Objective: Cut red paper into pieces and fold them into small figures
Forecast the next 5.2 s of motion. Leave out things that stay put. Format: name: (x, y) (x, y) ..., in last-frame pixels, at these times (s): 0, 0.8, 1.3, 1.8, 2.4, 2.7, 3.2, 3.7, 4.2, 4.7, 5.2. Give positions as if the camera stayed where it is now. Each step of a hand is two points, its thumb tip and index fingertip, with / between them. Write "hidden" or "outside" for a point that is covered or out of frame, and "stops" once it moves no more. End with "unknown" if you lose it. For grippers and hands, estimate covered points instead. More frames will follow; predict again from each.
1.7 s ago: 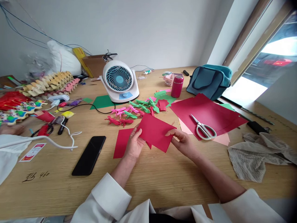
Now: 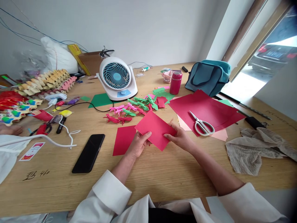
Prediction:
red paper sheet: (155, 130) (153, 133) (157, 136) (157, 136) (155, 143) (155, 145) (155, 149) (156, 145) (157, 151) (157, 143) (160, 138)
left hand: (152, 132)/(151, 130) (145, 128)/(142, 122) (150, 132)/(145, 122) (150, 133)/(146, 124) (151, 136)/(155, 135) (148, 138)/(156, 141) (147, 138)/(154, 141) (147, 140)/(156, 141) (161, 144)/(160, 145) (157, 137)/(155, 140) (157, 139)/(155, 141)
right hand: (164, 135)/(162, 127) (172, 132)/(164, 129) (168, 138)/(162, 135) (169, 139)/(164, 136) (167, 142)/(166, 141) (167, 143)/(167, 143) (169, 153)/(164, 153) (168, 146)/(172, 146) (163, 145)/(167, 145) (166, 135)/(169, 136) (166, 133)/(165, 131)

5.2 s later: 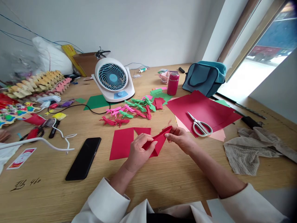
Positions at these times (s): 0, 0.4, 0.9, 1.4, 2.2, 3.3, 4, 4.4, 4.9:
red paper sheet: (159, 141) (159, 141) (159, 140) (160, 140) (160, 141) (161, 140) (155, 139) (155, 142) (158, 152)
left hand: (155, 141)/(153, 143) (156, 143)/(155, 144) (155, 143)/(154, 144) (156, 143)/(155, 145) (155, 143)/(155, 145) (155, 143)/(154, 145) (150, 137)/(149, 139) (150, 138)/(148, 139) (156, 146)/(156, 137)
right hand: (164, 135)/(163, 133) (167, 132)/(166, 128) (170, 129)/(169, 127) (171, 128)/(171, 128) (172, 127)/(172, 128) (171, 127)/(173, 129) (168, 130)/(171, 129) (169, 134)/(167, 133) (176, 146)/(172, 147)

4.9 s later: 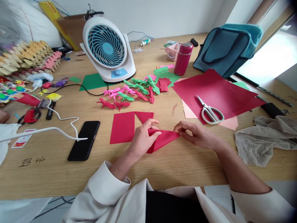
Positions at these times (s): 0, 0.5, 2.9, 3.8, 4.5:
left hand: (159, 132)/(158, 124) (161, 136)/(162, 131) (177, 165)/(176, 140) (174, 165)/(176, 141) (174, 165)/(180, 141)
right hand: (181, 134)/(176, 134) (184, 139)/(171, 139) unknown

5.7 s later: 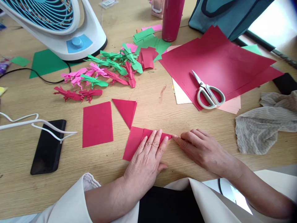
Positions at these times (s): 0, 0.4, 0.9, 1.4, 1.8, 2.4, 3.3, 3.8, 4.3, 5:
left hand: (166, 164)/(167, 137) (169, 167)/(169, 140) (164, 159)/(167, 140) (152, 154)/(160, 141) (153, 154)/(160, 142) (154, 155)/(160, 142) (157, 156)/(165, 141) (158, 158)/(164, 141) (157, 158)/(165, 141) (171, 182)/(163, 141)
right hand: (184, 148)/(172, 138) (184, 148)/(173, 140) (184, 148)/(174, 141) (184, 148)/(173, 139) (184, 147)/(174, 140) (185, 148)/(172, 139) (181, 149)/(165, 141) (179, 151)/(165, 142) (180, 152)/(164, 144) (177, 153)/(167, 146)

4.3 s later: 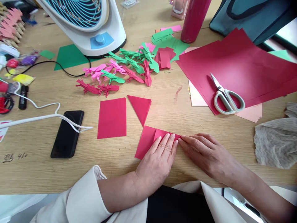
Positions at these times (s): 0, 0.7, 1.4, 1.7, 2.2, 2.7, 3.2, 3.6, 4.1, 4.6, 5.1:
red paper sheet: (155, 139) (156, 139) (155, 139) (156, 139) (157, 142) (157, 170) (164, 179) (169, 131) (167, 133) (159, 138) (150, 93)
left hand: (169, 157)/(177, 141) (180, 183)/(175, 142) (180, 180)/(175, 142) (176, 183)/(170, 145) (160, 193)/(153, 155) (154, 188)/(156, 173) (151, 183)/(156, 181) (156, 125)/(159, 123) (167, 122)/(163, 129) (162, 125)/(161, 123) (141, 108)/(148, 111)
right hand: (193, 154)/(177, 144) (189, 154)/(179, 147) (185, 158)/(177, 143) (184, 159)/(176, 144) (183, 162)/(179, 141) (184, 195)/(175, 180) (183, 180)/(176, 174) (183, 113)/(172, 109) (167, 115)/(169, 114) (181, 108)/(176, 88) (166, 113)/(164, 118)

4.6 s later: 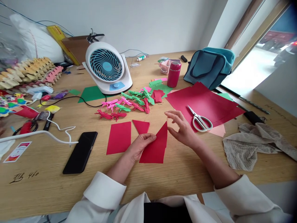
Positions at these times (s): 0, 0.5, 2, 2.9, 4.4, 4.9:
red paper sheet: (156, 147) (150, 117) (154, 129) (155, 125) (150, 129) (155, 128)
left hand: (158, 137)/(157, 138) (145, 127)/(149, 129) (142, 127)/(140, 129) (157, 137)/(150, 141) (137, 125)/(134, 128) (148, 130)/(146, 134)
right hand: (169, 126)/(165, 115) (160, 129)/(159, 134) (154, 139)/(157, 142) (155, 136)/(154, 135) (153, 142)/(154, 145) (153, 139)/(156, 144)

